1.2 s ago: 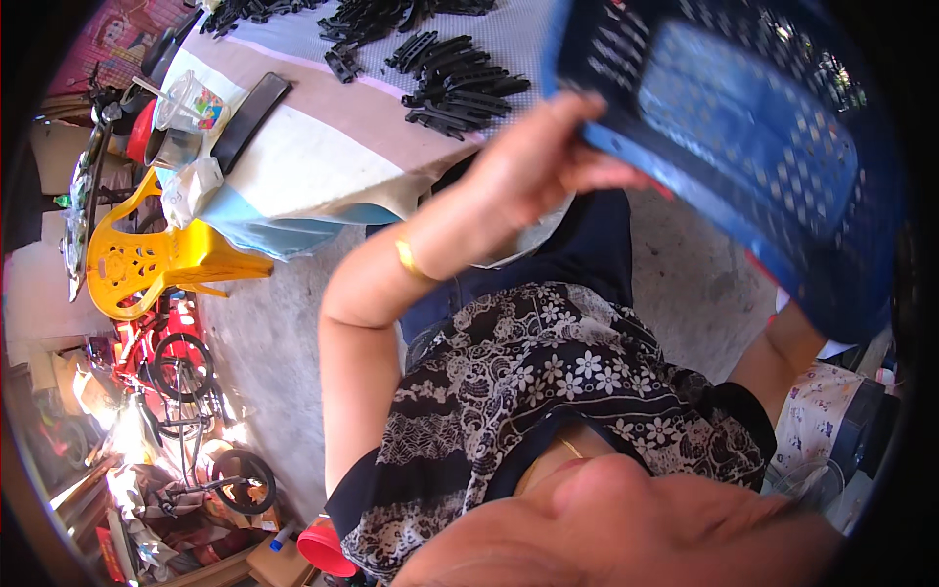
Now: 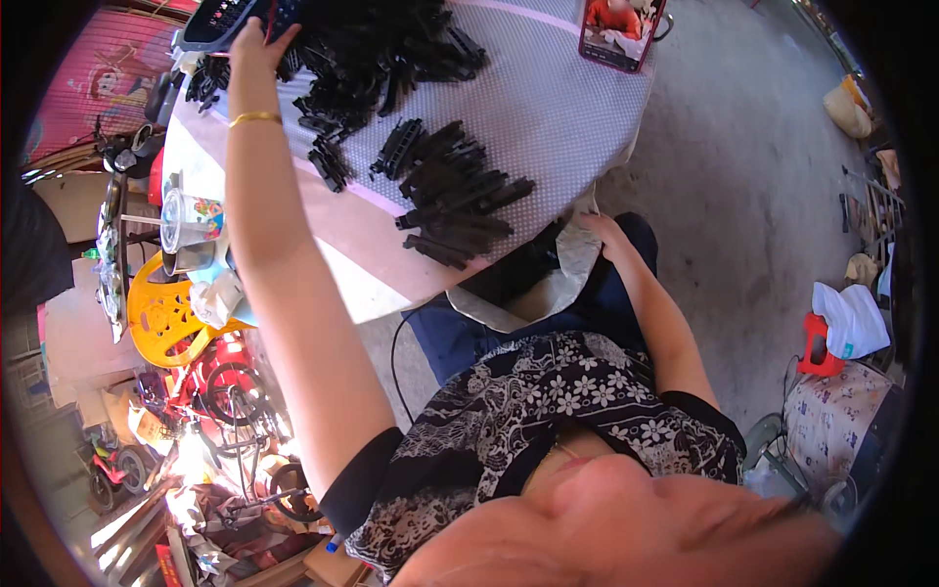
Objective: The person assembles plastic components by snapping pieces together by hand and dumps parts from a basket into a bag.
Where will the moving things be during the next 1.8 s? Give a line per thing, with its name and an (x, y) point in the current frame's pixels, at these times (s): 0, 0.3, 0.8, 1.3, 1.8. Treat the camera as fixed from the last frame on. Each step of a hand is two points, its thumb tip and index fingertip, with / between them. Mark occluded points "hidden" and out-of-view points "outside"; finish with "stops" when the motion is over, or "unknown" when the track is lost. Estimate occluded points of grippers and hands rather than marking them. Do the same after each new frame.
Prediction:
blue perforated plastic basket: (235, 18) (267, 21) hidden hidden hidden
white woven bag of black parts: (528, 279) (528, 268) (521, 246) stops
left hand: (255, 5)/(269, 5) (365, 209)/(363, 206) (468, 261)/(434, 249) (466, 284)/(465, 287) (574, 268)/(560, 230)
right hand: (587, 218)/(586, 216) (590, 207)/(582, 210) (582, 210)/(580, 207) (590, 210)/(594, 185) (411, 150)/(397, 96)

